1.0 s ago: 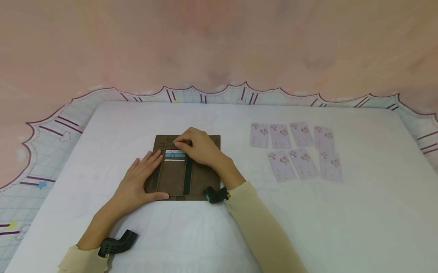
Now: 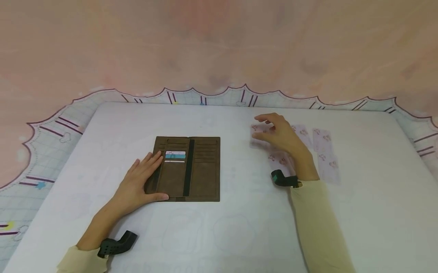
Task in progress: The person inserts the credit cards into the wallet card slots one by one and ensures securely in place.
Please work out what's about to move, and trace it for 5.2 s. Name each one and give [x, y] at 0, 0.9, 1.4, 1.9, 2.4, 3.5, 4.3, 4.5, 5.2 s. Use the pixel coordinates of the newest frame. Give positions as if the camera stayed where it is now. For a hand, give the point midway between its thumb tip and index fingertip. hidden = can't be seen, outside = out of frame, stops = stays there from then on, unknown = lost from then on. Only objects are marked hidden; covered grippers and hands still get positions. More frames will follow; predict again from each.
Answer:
pale lilac floral card: [259, 136] [260, 136] [259, 135] [258, 132] [249, 129] [200, 128] [183, 130] [182, 131] [181, 136]
right hand: [249, 127] [252, 135] [251, 133] [249, 128] [244, 121] [200, 118] [184, 122] [184, 123] [183, 128]

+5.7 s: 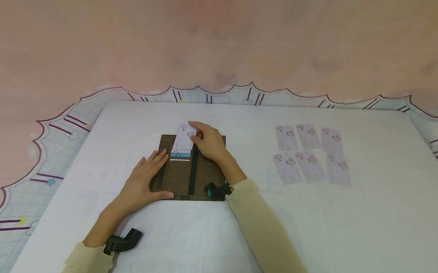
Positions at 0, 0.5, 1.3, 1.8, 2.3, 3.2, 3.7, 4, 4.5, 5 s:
pale lilac floral card: [184, 138] [184, 139] [182, 143] [182, 143] [181, 144] [181, 146] stops
right hand: [186, 129] [183, 131] [180, 137] [180, 139] [181, 140] [181, 143] [181, 145] [181, 145] [186, 143] [187, 143]

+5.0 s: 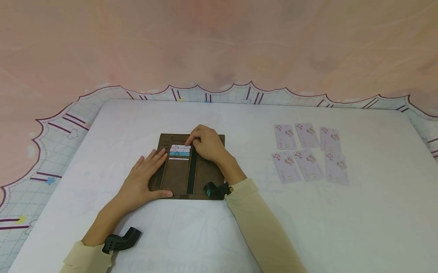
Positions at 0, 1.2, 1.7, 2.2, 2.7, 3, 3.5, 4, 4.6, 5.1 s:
pale lilac floral card: [286, 167] [286, 167] [286, 167] [286, 167] [287, 167] [287, 167] [288, 167] [289, 167] [278, 158] [259, 135]
right hand: [186, 142] [231, 138] [272, 155] [280, 163] [278, 166] [277, 167] [277, 166] [279, 163] [271, 150] [254, 126]

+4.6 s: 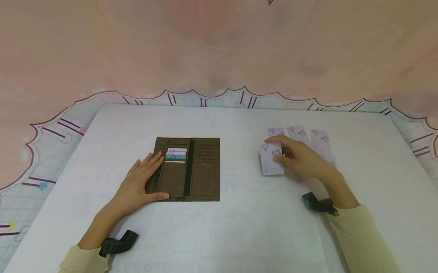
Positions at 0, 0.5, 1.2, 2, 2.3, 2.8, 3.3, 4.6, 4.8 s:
pale lilac floral card: [272, 159] [253, 136] [221, 126] [191, 126] [185, 125] [185, 131] [183, 133] [180, 138] [180, 138]
right hand: [265, 151] [248, 128] [219, 118] [189, 117] [184, 117] [183, 123] [182, 125] [179, 132] [180, 133]

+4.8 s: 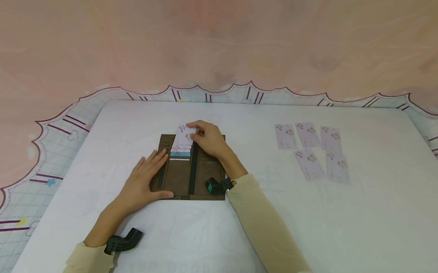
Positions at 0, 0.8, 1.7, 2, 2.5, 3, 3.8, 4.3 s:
right hand: [184, 130] [183, 131] [183, 135] [183, 137] [183, 138] [184, 139] [202, 124] [265, 134]

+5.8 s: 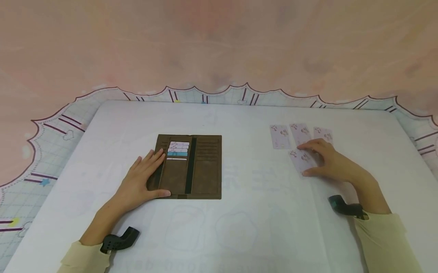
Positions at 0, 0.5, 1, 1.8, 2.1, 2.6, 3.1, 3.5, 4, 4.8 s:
pale lilac floral card: [303, 162] [305, 162] [308, 161] [300, 155] [290, 142] [267, 129] [243, 131] [225, 133] [212, 138] [209, 143]
right hand: [295, 162] [298, 161] [301, 159] [296, 144] [287, 132] [267, 118] [243, 119] [224, 122] [212, 128] [209, 134]

